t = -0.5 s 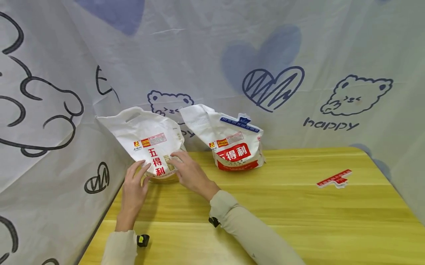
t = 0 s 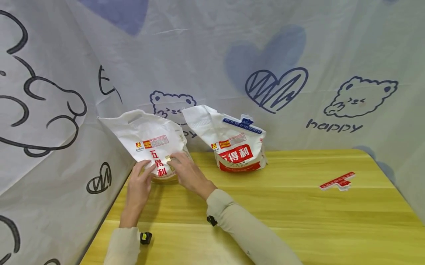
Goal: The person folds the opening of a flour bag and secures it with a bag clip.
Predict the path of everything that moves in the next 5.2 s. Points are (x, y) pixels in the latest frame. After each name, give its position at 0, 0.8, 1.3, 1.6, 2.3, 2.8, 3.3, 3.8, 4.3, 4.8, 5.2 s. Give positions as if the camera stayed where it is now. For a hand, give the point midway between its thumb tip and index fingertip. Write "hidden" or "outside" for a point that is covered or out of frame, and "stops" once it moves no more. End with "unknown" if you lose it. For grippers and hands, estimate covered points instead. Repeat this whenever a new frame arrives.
white flour bag with gold base: (153, 146) (154, 150) (156, 152) (158, 154) (165, 161) (176, 166) (190, 172) (211, 178) (227, 181) (243, 181) (251, 182)
left hand: (156, 168) (156, 170) (155, 171) (158, 174) (165, 183) (174, 190) (187, 196) (207, 202) (223, 205) (239, 205) (246, 204)
right hand: (174, 164) (173, 164) (176, 166) (178, 168) (188, 176) (198, 183) (212, 190) (232, 197) (246, 202) (262, 204) (269, 205)

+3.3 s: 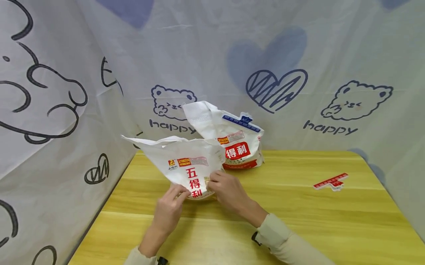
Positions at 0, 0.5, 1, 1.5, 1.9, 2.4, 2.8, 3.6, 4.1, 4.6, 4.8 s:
white flour bag with gold base: (189, 166) (209, 173) (225, 176) (240, 177) (248, 178) stops
left hand: (184, 191) (204, 196) (219, 200) (235, 200) (242, 200) (242, 201) (241, 200) (245, 149) (256, 141) (250, 147) (252, 151)
right hand: (209, 185) (228, 193) (242, 198) (258, 201) (264, 201) (265, 200) (265, 199) (295, 162) (283, 159) (284, 166) (281, 167)

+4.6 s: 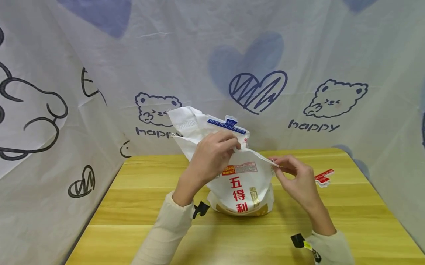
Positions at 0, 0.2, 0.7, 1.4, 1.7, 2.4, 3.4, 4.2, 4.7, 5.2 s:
left hand: (235, 149) (236, 152) (226, 145) (222, 148) (221, 147) (218, 150) stops
right hand: (269, 165) (267, 167) (265, 165) (268, 165) (268, 166) (294, 154) (315, 165) (319, 180) (321, 179) (325, 172)

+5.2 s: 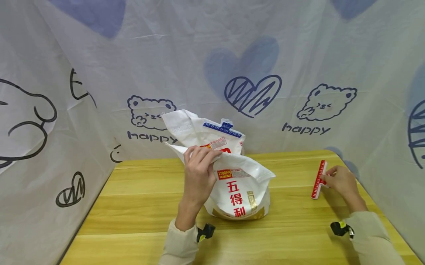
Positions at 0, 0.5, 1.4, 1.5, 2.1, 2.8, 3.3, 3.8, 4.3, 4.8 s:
red bag clip: (319, 180) (321, 173) (317, 159) (315, 157) (308, 153) (296, 148) (282, 150) (274, 152) (267, 155) (261, 158)
right hand: (318, 174) (317, 165) (312, 153) (312, 151) (308, 147) (297, 143) (286, 145) (277, 148) (270, 149) (263, 151)

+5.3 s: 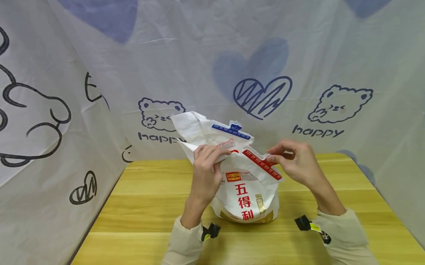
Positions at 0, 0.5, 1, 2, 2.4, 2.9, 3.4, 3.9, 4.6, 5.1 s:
white flour bag with gold base: (241, 185) (241, 184) (242, 184) (241, 182) (241, 182) (241, 182) (241, 182) (240, 183) (253, 182) (273, 178)
left hand: (222, 154) (224, 151) (227, 148) (221, 153) (218, 170) (227, 193) (234, 207) (231, 203) (245, 202) (264, 198)
right hand: (264, 156) (258, 158) (257, 158) (259, 157) (268, 168) (264, 191) (258, 206) (257, 205) (271, 205) (289, 201)

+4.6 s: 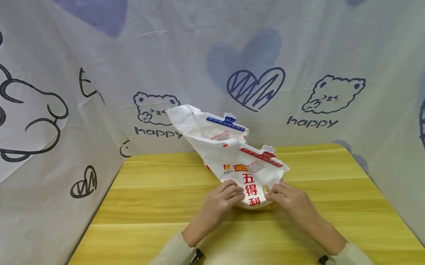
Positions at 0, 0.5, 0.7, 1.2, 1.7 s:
white flour bag with gold base: (247, 173) (266, 169) (273, 166) (287, 157) (292, 145)
left hand: (240, 193) (258, 188) (264, 186) (278, 177) (281, 164)
right hand: (265, 195) (282, 191) (289, 189) (303, 179) (307, 165)

